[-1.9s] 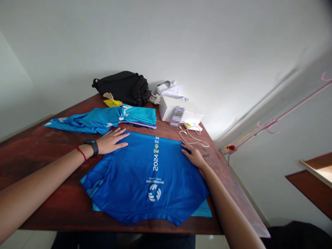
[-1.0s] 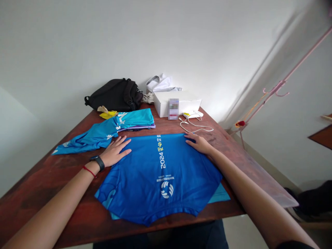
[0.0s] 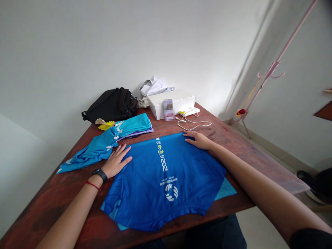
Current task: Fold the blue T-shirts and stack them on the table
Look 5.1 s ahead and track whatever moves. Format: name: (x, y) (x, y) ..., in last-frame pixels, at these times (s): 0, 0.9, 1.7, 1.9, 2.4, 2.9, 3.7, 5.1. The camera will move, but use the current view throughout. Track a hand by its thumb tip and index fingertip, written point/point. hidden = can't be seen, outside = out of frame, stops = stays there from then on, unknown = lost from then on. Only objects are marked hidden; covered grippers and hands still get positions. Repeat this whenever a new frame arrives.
blue T-shirt with white 2024 print: (164, 180) (164, 180) (164, 180) (164, 180) (164, 180) (164, 180) (164, 180) (169, 170)
right hand: (186, 140)/(181, 136) (186, 140)/(181, 136) (187, 140)/(182, 135) (187, 140)/(182, 135) (186, 140)/(182, 135) (186, 140)/(182, 135) (166, 157)/(161, 155) (113, 208)/(108, 203)

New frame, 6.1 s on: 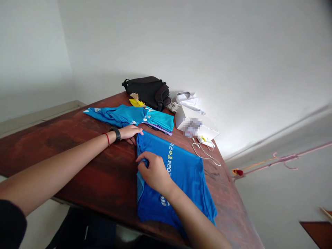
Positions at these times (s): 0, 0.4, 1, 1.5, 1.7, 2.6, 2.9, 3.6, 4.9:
blue T-shirt with white 2024 print: (172, 178) (174, 182) (179, 186) (180, 190) (178, 191) (181, 192) (184, 192) (182, 191) (186, 193)
left hand: (143, 130)/(144, 134) (149, 133)/(155, 131) (189, 140)/(187, 140) (204, 152)/(202, 152) (204, 156)/(202, 155) (205, 158)/(199, 155) (199, 151)/(191, 148) (183, 150)/(176, 145) (194, 172)/(194, 160)
right hand: (144, 163)/(136, 163) (166, 166)/(159, 165) (202, 191)/(197, 192) (214, 205)/(208, 205) (211, 205)/(205, 205) (212, 206)/(206, 204) (213, 192)/(209, 189) (199, 158)/(196, 155) (191, 165)/(191, 154)

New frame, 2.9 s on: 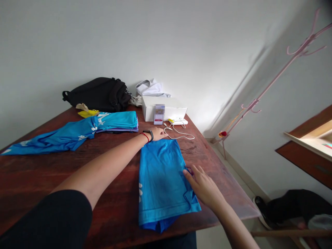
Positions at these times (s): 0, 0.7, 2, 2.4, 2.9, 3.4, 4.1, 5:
left hand: (169, 135)/(162, 137) (151, 142)/(145, 141) (166, 159)/(166, 147) (163, 155)/(160, 143) (178, 182)/(177, 161) (180, 194)/(183, 171) (201, 212)/(199, 185) (185, 198)/(188, 173)
right hand: (184, 170)/(184, 169) (171, 143)/(168, 141) (163, 153)/(162, 142) (164, 153)/(164, 142) (168, 150)/(166, 142) stops

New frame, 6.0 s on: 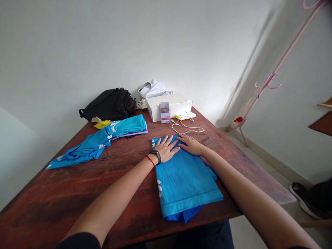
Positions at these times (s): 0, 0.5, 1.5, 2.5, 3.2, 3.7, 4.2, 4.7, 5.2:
right hand: (178, 145)/(175, 138) (178, 145)/(175, 138) (173, 149)/(169, 148) (175, 146)/(172, 145) (178, 145)/(172, 147) stops

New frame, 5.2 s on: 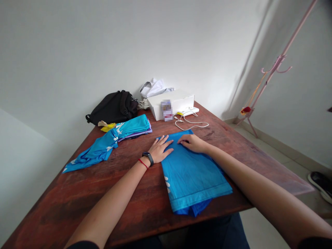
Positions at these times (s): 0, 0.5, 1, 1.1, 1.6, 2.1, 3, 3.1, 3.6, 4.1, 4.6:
left hand: (173, 150)/(173, 141) (169, 146)/(166, 137) (169, 146)/(166, 137) unknown
right hand: (182, 142)/(177, 144) (182, 142)/(179, 137) (182, 143)/(179, 137) (182, 143)/(179, 137) (182, 143)/(179, 137) (182, 143)/(179, 137) (182, 143)/(179, 137) (182, 143)/(179, 137) (182, 143)/(179, 137) (184, 142)/(180, 136) (184, 141)/(181, 135)

